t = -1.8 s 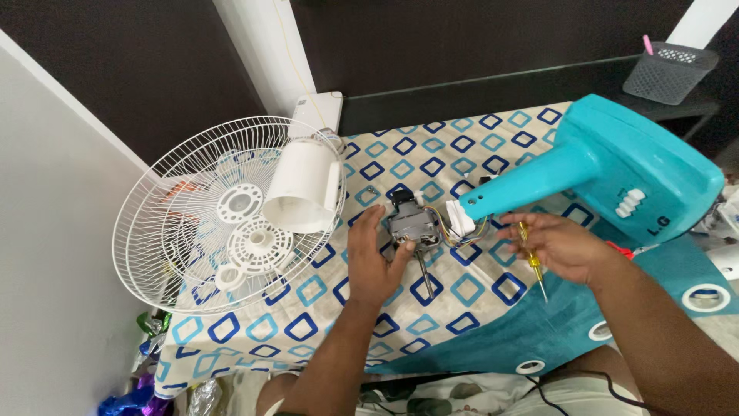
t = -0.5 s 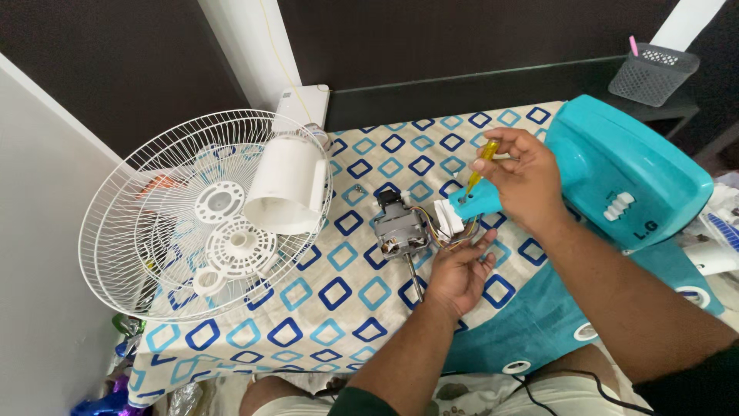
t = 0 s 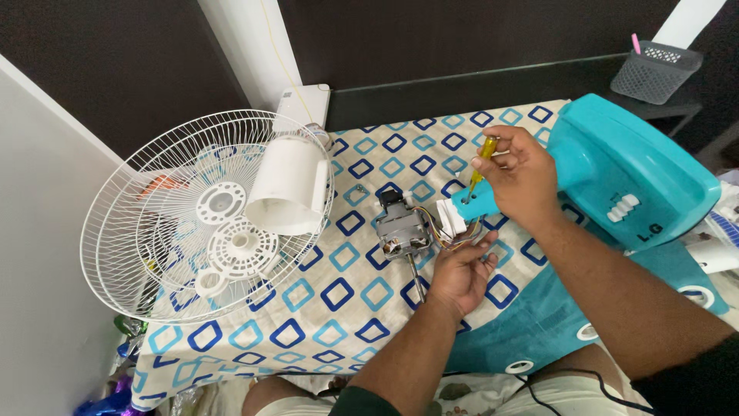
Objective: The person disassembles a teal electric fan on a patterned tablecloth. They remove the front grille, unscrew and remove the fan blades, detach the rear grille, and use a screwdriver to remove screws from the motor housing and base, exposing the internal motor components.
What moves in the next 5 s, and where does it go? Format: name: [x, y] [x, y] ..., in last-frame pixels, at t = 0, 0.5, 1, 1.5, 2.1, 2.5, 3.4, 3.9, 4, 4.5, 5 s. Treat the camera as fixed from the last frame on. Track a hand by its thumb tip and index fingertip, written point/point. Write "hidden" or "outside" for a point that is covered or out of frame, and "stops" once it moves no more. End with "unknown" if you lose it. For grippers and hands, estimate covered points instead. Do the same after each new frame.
yellow-handled screwdriver: [479, 169] [476, 170] [472, 176] [467, 185] [480, 178] [481, 174] [475, 182] [473, 176] [474, 175] [479, 176] [503, 167]
right hand: [476, 162]/[485, 134] [477, 163]/[477, 127] [467, 167]/[463, 144] [455, 193]/[459, 169] [477, 170]/[481, 143] [483, 166]/[483, 134] [469, 177]/[471, 151] [474, 169]/[470, 142] [471, 172]/[473, 148] [477, 170]/[477, 146] [497, 158]/[501, 138]

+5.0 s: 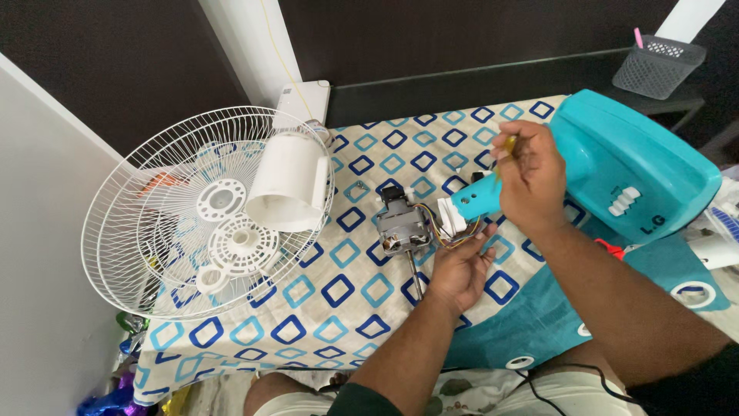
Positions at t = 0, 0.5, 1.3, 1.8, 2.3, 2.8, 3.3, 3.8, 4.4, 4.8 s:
yellow-handled screwdriver: [502, 162] [489, 190] [488, 188] [550, 251] [544, 265] [544, 262] [540, 260] [535, 267] [538, 274] [548, 277]
long metal bolt: hidden [466, 199] [469, 197] [522, 219] [520, 229] [520, 231] [507, 233] [493, 248] [492, 267] [439, 273]
left hand: [482, 237]/[477, 223] [480, 236]/[477, 220] [488, 241]/[487, 222] [517, 260]/[521, 238] [512, 278]/[496, 238] [492, 282]/[499, 274] [475, 277]/[479, 264] [485, 257]/[495, 251] [487, 272]/[495, 263] [432, 269]/[446, 266]
right hand: [496, 153]/[500, 133] [479, 197]/[473, 186] [474, 191]/[475, 184] [535, 209]/[528, 216] [533, 222]/[528, 228] [514, 238]/[523, 230] [505, 243]/[507, 236] [501, 256]/[494, 249] [503, 265]/[492, 244] [512, 246]/[503, 237]

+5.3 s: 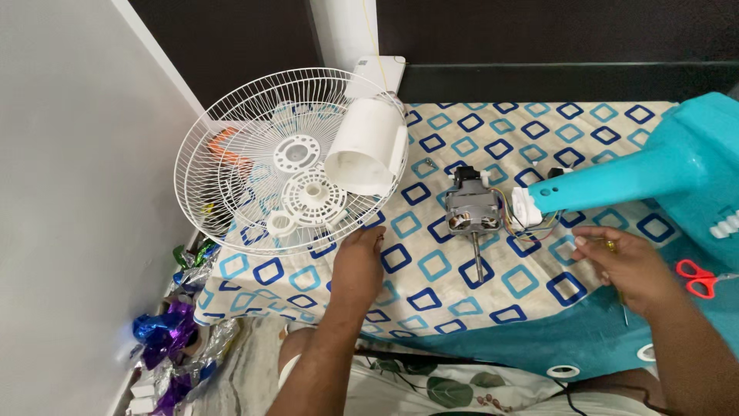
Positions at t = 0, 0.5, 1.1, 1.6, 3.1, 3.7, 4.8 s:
yellow-handled screwdriver: [617, 272] [617, 272] [616, 271] [614, 270] [614, 274] [570, 286] [391, 231]
left hand: [378, 241]/[383, 229] [376, 257]/[375, 230] [382, 255]/[376, 250] [345, 254]/[337, 251] [360, 262]/[357, 254] [499, 321]/[490, 291] [396, 251]/[383, 229]
right hand: [583, 245]/[576, 235] [582, 244]/[576, 236] [579, 245]/[575, 234] [577, 246]/[574, 235] [580, 250]/[576, 235] [579, 268]/[587, 264] [589, 245]/[571, 245]

